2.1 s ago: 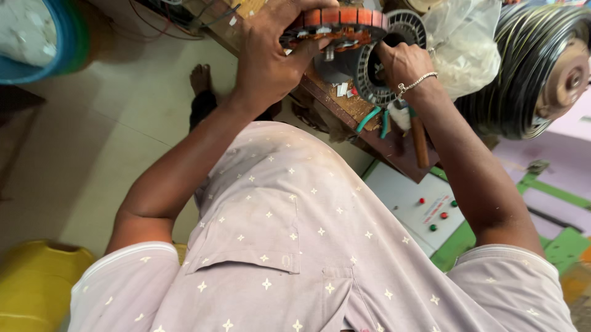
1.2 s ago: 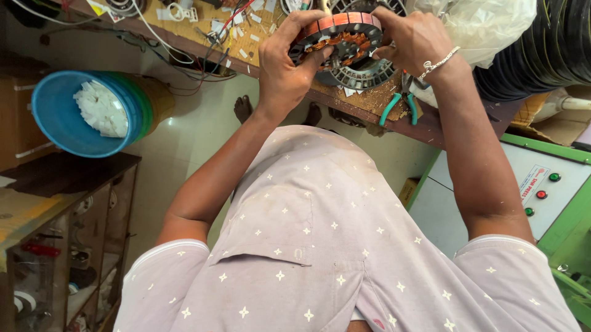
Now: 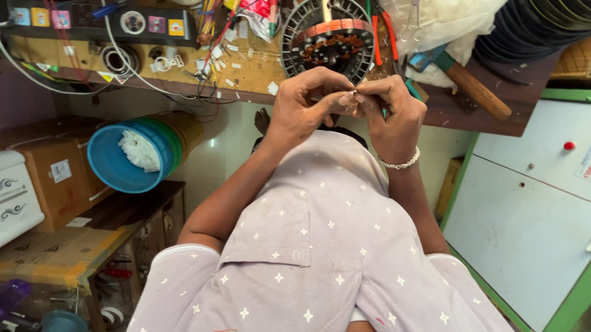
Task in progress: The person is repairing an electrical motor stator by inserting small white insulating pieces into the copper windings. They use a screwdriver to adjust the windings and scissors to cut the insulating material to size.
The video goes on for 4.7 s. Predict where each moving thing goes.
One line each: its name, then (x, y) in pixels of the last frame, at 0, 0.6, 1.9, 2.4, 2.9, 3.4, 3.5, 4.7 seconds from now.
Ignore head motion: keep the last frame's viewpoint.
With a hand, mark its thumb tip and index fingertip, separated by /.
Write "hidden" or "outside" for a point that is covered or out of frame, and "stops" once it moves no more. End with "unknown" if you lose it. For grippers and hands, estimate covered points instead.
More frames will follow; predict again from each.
motor stator with copper windings and shaft: (334, 41) (334, 41) (334, 41) (334, 41) (334, 41) (334, 41) (334, 41) (334, 28)
small white insulating piece: (355, 94) (340, 85) (358, 92) (349, 105) (342, 99) (334, 92) (333, 93) (352, 34)
left hand: (350, 94)/(351, 84) (333, 85)/(334, 87) (347, 95)/(350, 88) (342, 109)/(342, 111) (334, 101)/(332, 98) (326, 95)/(324, 88) (327, 96)/(323, 88) (335, 42)/outside
right hand: (358, 91)/(364, 91) (348, 83)/(348, 80) (357, 90)/(364, 83) (348, 114)/(353, 108) (343, 100)/(348, 92) (338, 90)/(341, 87) (335, 96)/(340, 88) (357, 30)/(362, 29)

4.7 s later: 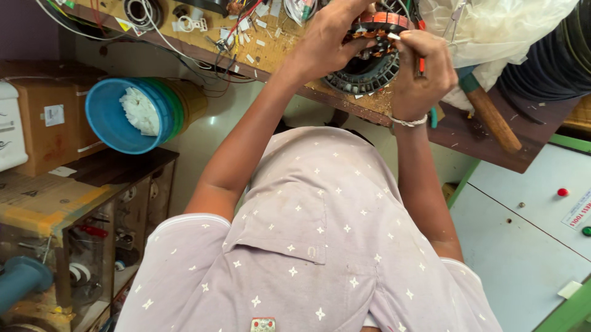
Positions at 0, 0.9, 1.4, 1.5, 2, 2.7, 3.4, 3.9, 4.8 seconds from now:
motor stator with copper windings and shaft: (377, 28) (371, 34) (367, 32) (364, 33) (371, 37) (372, 40) (368, 41) (369, 58) (365, 51)
small white insulating piece: (394, 37) (382, 37) (376, 39) (375, 39) (375, 41) (376, 44) hidden hidden hidden
left hand: (372, 42)/outside (370, 41)/(383, 19) (371, 47)/(376, 8) (368, 43)/(373, 20) (366, 47)/(369, 29) (368, 50)/(371, 31) (366, 50)/(366, 33) (375, 74)/(366, 36) (366, 65)/(354, 45)
right hand: (401, 35)/(406, 35) (391, 41)/(389, 32) (387, 44)/(384, 40) (388, 46)/(384, 42) (385, 49)/(379, 41) (384, 54)/(377, 42) (382, 50)/(379, 48) (367, 70)/(385, 35) (372, 62)/(380, 39)

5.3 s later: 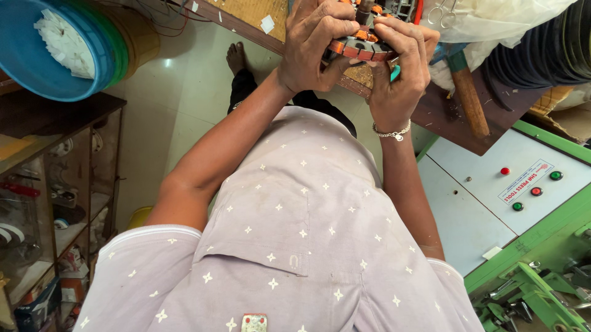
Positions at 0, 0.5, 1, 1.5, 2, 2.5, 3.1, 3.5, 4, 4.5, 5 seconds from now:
motor stator with copper windings and shaft: (362, 41) (381, 28) (375, 45) (375, 43) (380, 11) outside (387, 8) outside (389, 10) (386, 4) (381, 9)
left hand: (363, 55)/(349, 28) (378, 40)/(363, 12) (361, 61)/(366, 39) (368, 58)/(366, 32) (370, 20)/outside (373, 13)/outside (382, 22)/outside (371, 17)/outside (388, 30)/(393, 4) (380, 27)/outside (354, 36)/outside
right hand: (367, 46)/(379, 25) (385, 52)/(413, 4) (374, 45)/(400, 25) (375, 41)/(397, 23) (370, 37)/outside (388, 26)/(402, 3) (408, 28)/(405, 36) (408, 20)/(407, 21) (404, 22)/(408, 26) (419, 25)/(432, 13) outside

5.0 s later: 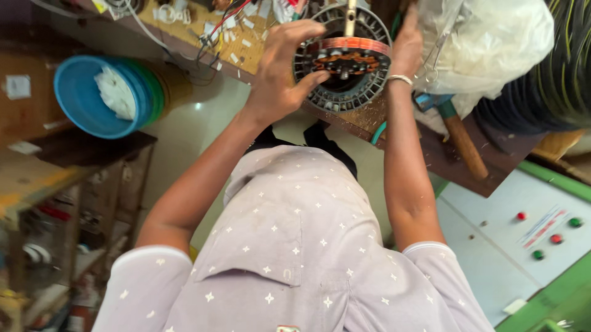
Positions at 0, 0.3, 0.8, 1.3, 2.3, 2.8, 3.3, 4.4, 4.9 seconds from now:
motor stator with copper windings and shaft: (349, 55) (342, 51) (332, 52) (323, 54) (347, 58) (356, 57) (351, 58) (360, 73) (360, 73)
green-handled screwdriver: (409, 22) (404, 27) (382, 62) (350, 63) (427, 66) (429, 78) (430, 68) hidden hidden
small white insulating piece: hidden hidden hidden hidden hidden hidden hidden (258, 61) (247, 54)
left hand: (330, 76)/(319, 32) (336, 55)/(337, 34) (333, 60)/(331, 40) (336, 59)/(331, 40) (349, 72)/(357, 39) (349, 74)/(366, 37) (354, 68)/(354, 34) (257, 57)/(255, 56) (241, 54)/(245, 50)
right hand: (406, 36)/(413, 14) (401, 28)/(410, 20) (397, 55)/(477, 21) (370, 50)/(416, 33) (429, 57)/(448, 36) (412, 57)/(432, 48) (417, 52)/(455, 48) (420, 65)/(441, 54) (436, 67)/(458, 51)

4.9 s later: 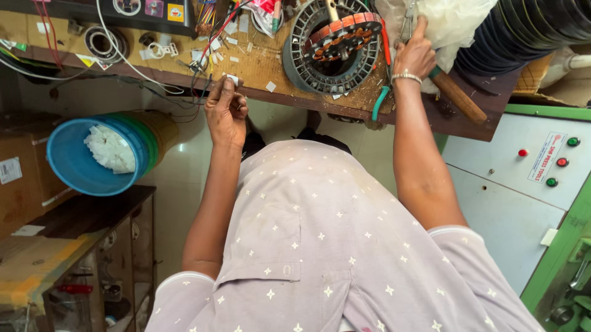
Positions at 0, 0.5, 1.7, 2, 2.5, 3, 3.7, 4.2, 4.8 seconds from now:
steel scissors: (407, 23) (419, 55) (354, 114) (420, 107) (384, 108) (352, 122) (351, 117) (425, 73) (398, 11)
small white insulating piece: (232, 80) (267, 69) (344, 76) (352, 95) (362, 110) (354, 102) (351, 97) (347, 77) (324, 73)
left hand: (227, 82)/(229, 78) (259, 67)/(260, 58) (341, 67)/(345, 64) (345, 86)/(344, 89) (357, 107)/(361, 100) (352, 95)/(352, 90) (352, 87)/(351, 83) (338, 78)/(340, 78) (317, 73)/(315, 68)
right hand: (406, 44)/(421, 24) (412, 79)/(411, 64) (345, 176)/(343, 166) (371, 157)/(370, 120) (353, 161)/(347, 137) (338, 192)/(331, 162) (336, 182)/(336, 166) (398, 99)/(417, 86) (403, 45)/(410, 41)

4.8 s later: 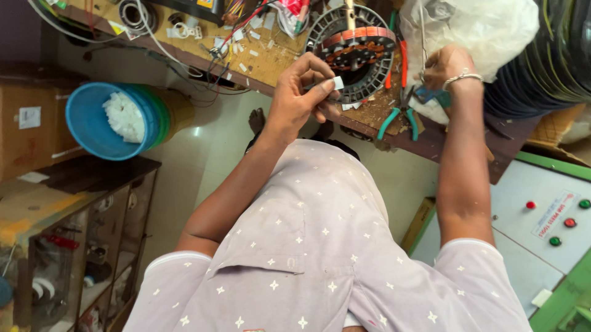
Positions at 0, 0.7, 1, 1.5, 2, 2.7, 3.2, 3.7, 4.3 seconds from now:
steel scissors: (424, 41) (411, 52) stops
small white insulating piece: (337, 83) (355, 96) (357, 91) (347, 80) (349, 84) (338, 104) (347, 108) (356, 121) (365, 136)
left hand: (331, 82)/(330, 77) (348, 96)/(348, 93) (352, 88)/(356, 88) (344, 85)/(339, 82) (339, 92)/(337, 79) (331, 98)/(334, 99) (339, 108)/(335, 104) (346, 113)/(342, 102) (354, 149)/(354, 131)
right hand: (423, 75)/(430, 72) (357, 97)/(363, 90) (361, 93)/(367, 91) (353, 78)/(353, 77) (353, 79)/(358, 77) (340, 97)/(344, 104) (352, 105)/(355, 101) (357, 105)/(361, 103) (375, 127)/(374, 121)

